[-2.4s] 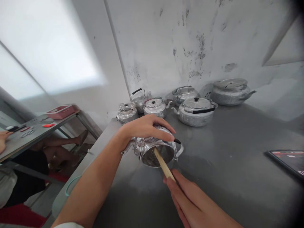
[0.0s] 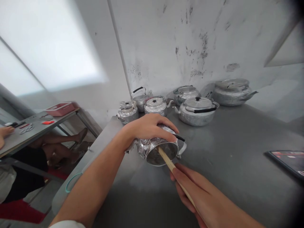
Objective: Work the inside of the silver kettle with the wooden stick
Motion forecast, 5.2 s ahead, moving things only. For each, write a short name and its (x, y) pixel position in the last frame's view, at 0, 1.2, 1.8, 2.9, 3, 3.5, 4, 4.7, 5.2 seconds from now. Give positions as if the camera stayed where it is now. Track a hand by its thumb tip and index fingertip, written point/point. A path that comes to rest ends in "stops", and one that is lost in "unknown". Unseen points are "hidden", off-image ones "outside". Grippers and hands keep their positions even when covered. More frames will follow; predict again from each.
right hand: (173, 168)/(172, 189) (173, 174)/(173, 192) (171, 177)/(172, 194) (170, 172)/(174, 197) (170, 173)/(174, 196) (169, 175)/(173, 200) (169, 172)/(176, 198) stops

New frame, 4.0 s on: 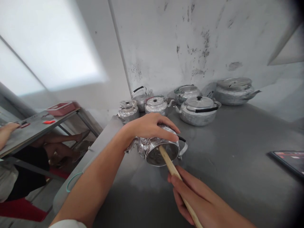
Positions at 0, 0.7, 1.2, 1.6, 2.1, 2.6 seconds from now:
wooden stick: (175, 174) (175, 175) (175, 175) (175, 173) (174, 172) (176, 164)
left hand: (179, 140)/(180, 135) (179, 140)/(179, 136) (179, 140)/(179, 136) (178, 139)/(179, 136) (179, 139)/(179, 136) (175, 134)/(177, 132)
right hand: (170, 173)/(176, 199) (171, 172)/(176, 196) (170, 173)/(175, 197) (170, 173)/(174, 194) (171, 176)/(172, 192) (173, 167)/(166, 168)

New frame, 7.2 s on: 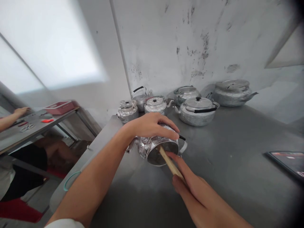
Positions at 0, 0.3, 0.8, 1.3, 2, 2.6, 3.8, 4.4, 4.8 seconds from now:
wooden stick: (173, 167) (173, 167) (172, 166) (172, 168) (172, 175) stops
right hand: (173, 173)/(165, 153) (172, 175)/(164, 153) (176, 169)/(167, 156) (171, 169)/(173, 192) (162, 178)/(167, 196) (166, 177)/(170, 198) (166, 177)/(171, 199) (167, 177)/(172, 200) (166, 174)/(169, 194)

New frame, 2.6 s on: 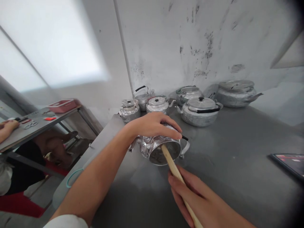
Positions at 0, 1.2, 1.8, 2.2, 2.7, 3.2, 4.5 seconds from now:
wooden stick: (176, 173) (174, 174) (175, 175) (176, 174) (176, 175) (176, 174) (171, 170)
right hand: (168, 177)/(172, 198) (168, 177)/(173, 199) (169, 177)/(174, 200) (168, 174)/(171, 194) (170, 174)/(173, 197) (169, 173)/(171, 195) (170, 177)/(170, 191)

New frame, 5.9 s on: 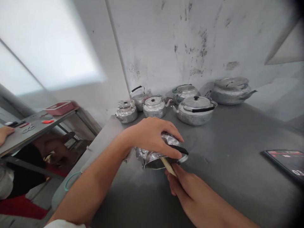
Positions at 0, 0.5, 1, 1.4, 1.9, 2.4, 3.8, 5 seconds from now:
left hand: (182, 156)/(185, 144) (187, 160)/(187, 147) (182, 149)/(184, 144) (183, 148)/(183, 144) (182, 145)/(182, 142) (180, 143)/(182, 141) stops
right hand: (170, 172)/(169, 184) (169, 175)/(160, 162) (168, 172)/(163, 154) (164, 171)/(162, 155) (165, 171)/(161, 162) (166, 172)/(163, 158) (167, 169)/(161, 160) (169, 169)/(164, 160)

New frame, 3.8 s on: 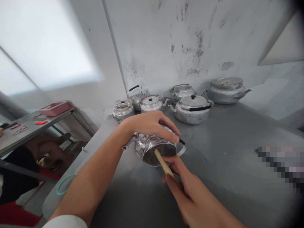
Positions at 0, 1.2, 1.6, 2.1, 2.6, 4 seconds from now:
wooden stick: (166, 168) (167, 166) (166, 168) (168, 166) (168, 165) (169, 163)

